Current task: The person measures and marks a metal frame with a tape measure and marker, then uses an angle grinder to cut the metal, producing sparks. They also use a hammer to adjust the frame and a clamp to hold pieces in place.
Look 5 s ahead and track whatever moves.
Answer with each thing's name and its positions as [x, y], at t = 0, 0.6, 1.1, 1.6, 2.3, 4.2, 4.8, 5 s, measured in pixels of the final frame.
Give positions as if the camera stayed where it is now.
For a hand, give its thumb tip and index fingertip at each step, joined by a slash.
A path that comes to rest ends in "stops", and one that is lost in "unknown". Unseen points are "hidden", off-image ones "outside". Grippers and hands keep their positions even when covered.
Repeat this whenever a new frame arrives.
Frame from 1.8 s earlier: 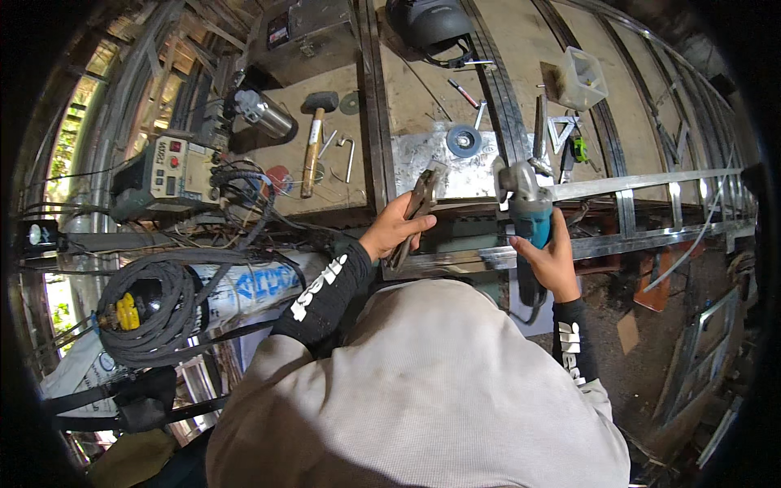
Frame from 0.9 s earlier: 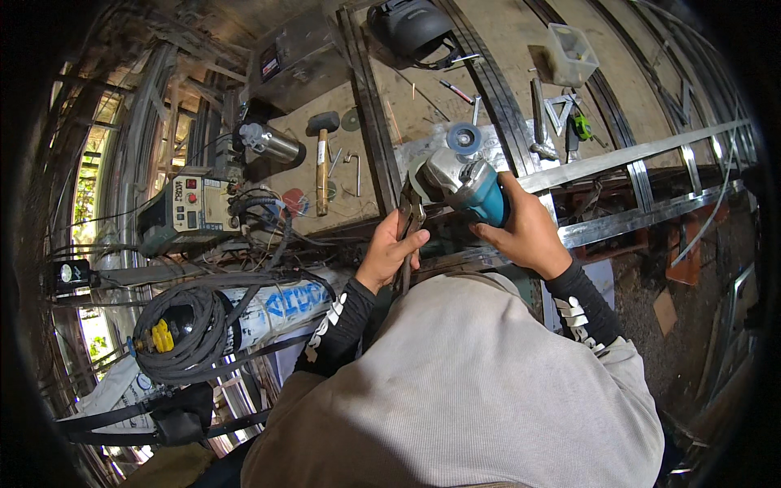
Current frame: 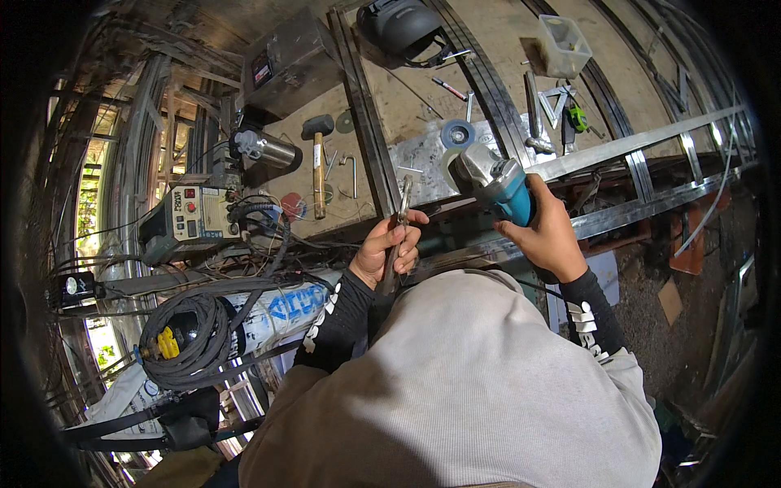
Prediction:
teal angle grinder: [500, 189] [528, 211] [451, 148] [412, 153] [418, 132] [411, 149] stops
locking pliers: [397, 238] [393, 247] [360, 267] [329, 298] [321, 273] [345, 242] [376, 236] [383, 238]
small metal piece: [406, 183] [366, 210] [343, 226] [318, 268] [321, 240] [345, 196] [349, 184] [352, 182]
left hand: [396, 228]/[425, 220] [393, 235]/[416, 239] [365, 259]/[368, 254] [338, 299]/[337, 292] [330, 279]/[328, 275] [352, 237]/[355, 232] [372, 218]/[377, 214] [377, 217]/[382, 213]
right hand: [503, 224]/[523, 182] [528, 207]/[533, 197] [455, 150]/[457, 143] [417, 137]/[410, 148] [420, 139]/[441, 147] [527, 234]/[533, 223] [613, 211]/[618, 196] [625, 198]/[628, 186]

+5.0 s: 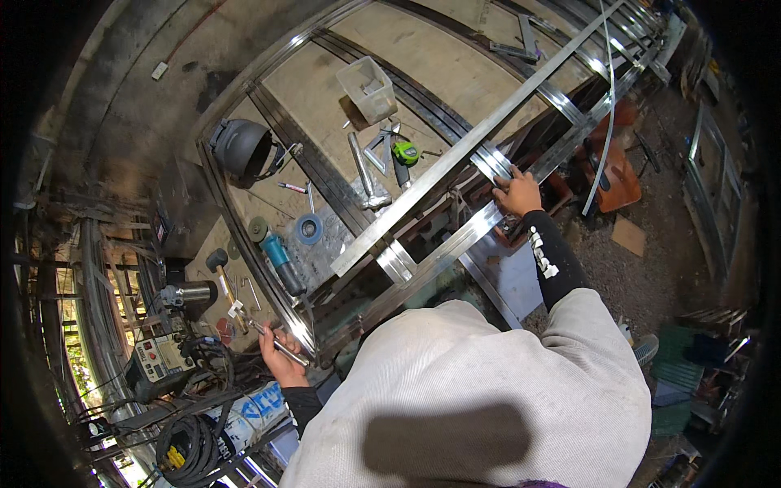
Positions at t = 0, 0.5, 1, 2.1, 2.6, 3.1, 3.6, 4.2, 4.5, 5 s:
locking pliers: [275, 342] [279, 340] [295, 353] [382, 278] [413, 278] [419, 232] [453, 191] [433, 227] [425, 246] [442, 211]
small metal piece: [236, 310] [244, 310] [252, 338] [324, 254] [350, 267] [360, 207] [406, 153] [372, 204] [363, 230] [390, 175]
left hand: [262, 328]/[267, 323] [271, 330]/[275, 323] [284, 343]/[287, 340] [382, 266]/[367, 267] [408, 273]/[401, 272] [411, 227]/[413, 227] [453, 182]/[441, 177] [429, 218]/[419, 218] [419, 238]/[410, 237] [442, 200]/[429, 198]
right hand: [497, 193]/[496, 179] [496, 189]/[498, 179] [490, 186]/[507, 159] [482, 202]/[482, 202] [476, 215]/[442, 195] [533, 114]/[538, 92] [605, 113]/[605, 93] [526, 150]/[494, 108] [539, 84]/[531, 39] [573, 105]/[571, 69]

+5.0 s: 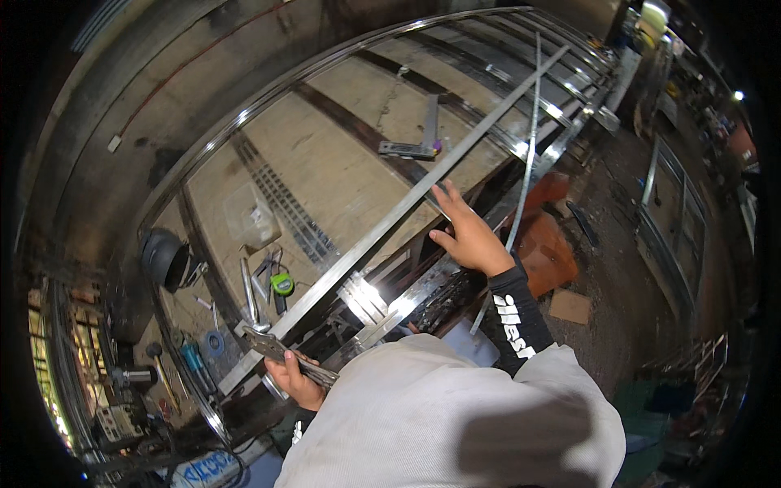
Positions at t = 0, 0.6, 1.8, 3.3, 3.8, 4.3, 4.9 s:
locking pliers: [288, 359] [292, 346] [241, 369] [216, 391] [222, 400] [216, 400] [202, 401]
wooden-handled rubber mallet: [162, 372] [162, 372] [162, 372] [162, 372] [153, 350] [160, 373] [160, 373]
L-shaped socket wrench: hidden hidden hidden [184, 360] [168, 344] stops
left hand: [286, 351]/[279, 345] [293, 341]/[286, 332] [274, 413]/[274, 402] [185, 369]/[183, 368] [164, 350]/[160, 346] [184, 373]/[178, 366] [214, 428]/[225, 425]
right hand: [436, 234]/[438, 186] [517, 201]/[570, 164] [276, 408]/[272, 401] [226, 428]/[230, 422] [229, 433]/[232, 427] [226, 434]/[228, 425] [215, 426]/[215, 420]

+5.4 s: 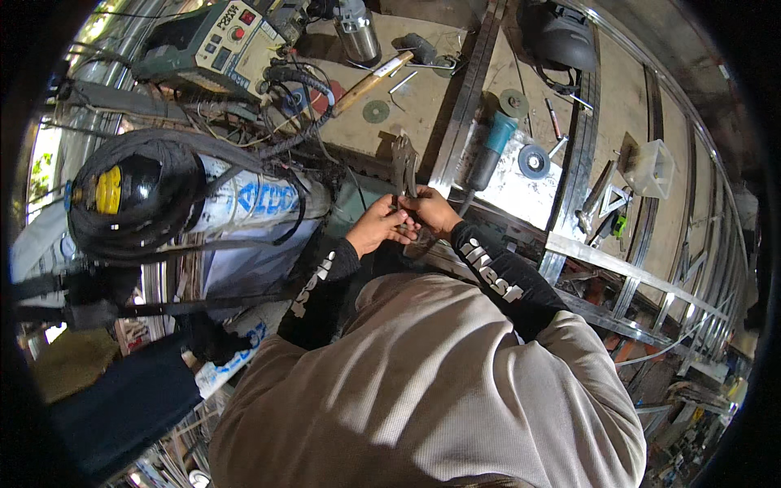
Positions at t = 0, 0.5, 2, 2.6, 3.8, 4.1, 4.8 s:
locking pliers: [404, 177] [391, 167] [386, 103] [398, 99] [401, 110] stops
left hand: [407, 212]/[408, 207] [383, 197]/[382, 207] [382, 129]/[374, 132] [376, 117]/[367, 104] [452, 217]/[447, 204] [446, 294]/[446, 274] [376, 350]/[375, 352]
right hand: [399, 196]/[401, 204] [380, 187]/[383, 198] [409, 212]/[416, 207] [516, 271]/[519, 264] [618, 276]/[619, 272] [619, 232]/[619, 228] [554, 135]/[554, 128]

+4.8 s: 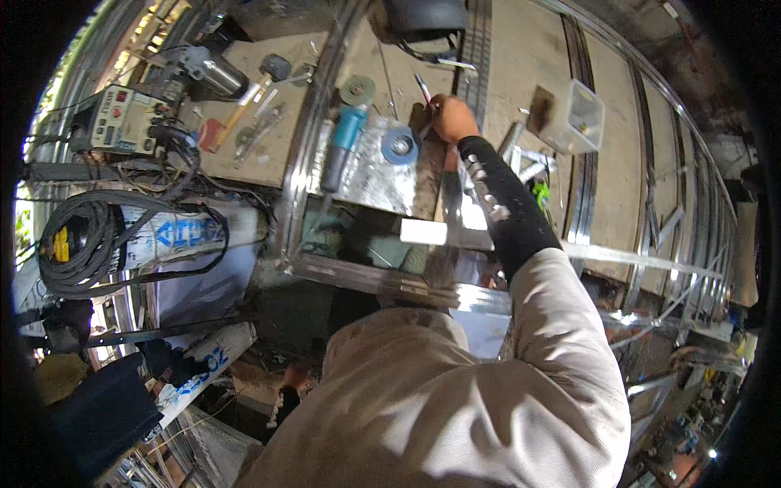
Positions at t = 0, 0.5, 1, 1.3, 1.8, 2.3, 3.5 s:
marker pen: [425, 93] [501, 122] [490, 174] [479, 215] [454, 296] [529, 249] [506, 244]
green tape measure: [541, 195] [548, 188] [555, 181] [562, 236] [446, 302] [523, 252] [505, 252]
left hand: [309, 364]/[310, 367] [301, 354]/[306, 357] [278, 266]/[281, 257] [397, 283]/[407, 270] [410, 294]/[411, 283] [381, 219]/[374, 212] [449, 232]/[456, 235]
right hand: [440, 111]/[441, 104] [491, 131]/[493, 127] [543, 191]/[558, 176] [581, 239]/[559, 217] [438, 314]/[446, 281] [515, 261]/[524, 235] [494, 266]/[508, 236]

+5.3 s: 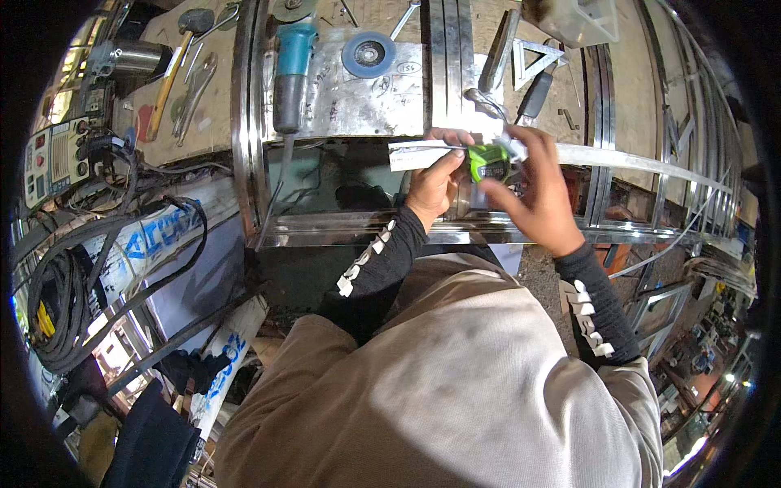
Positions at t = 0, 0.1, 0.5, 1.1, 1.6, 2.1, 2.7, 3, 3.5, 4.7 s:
marker pen: [512, 149] [562, 140] [600, 163] [526, 118] [520, 122] [468, 181] [448, 177] [448, 177] [446, 176] [510, 146]
green tape measure: [489, 163] [487, 164] [486, 161] [486, 161] [486, 160] [497, 151] [502, 153] [501, 153] [501, 153] [483, 160]
left hand: [460, 154]/[455, 141] [460, 155]/[454, 143] [461, 152]/[454, 139] [461, 152]/[453, 138] [461, 152]/[452, 135] [447, 166]/[456, 139] [453, 148]/[457, 140] [453, 151]/[456, 142] [461, 155]/[457, 140] [460, 154]/[453, 135]
right hand: [496, 177]/[509, 132] [531, 161]/[534, 129] [607, 159]/[573, 116] [519, 157]/[499, 153] [530, 139]/[499, 139] [445, 177]/[448, 165] [440, 179]/[448, 171] [438, 178]/[446, 170] [435, 176]/[443, 168] [472, 178]/[493, 135]

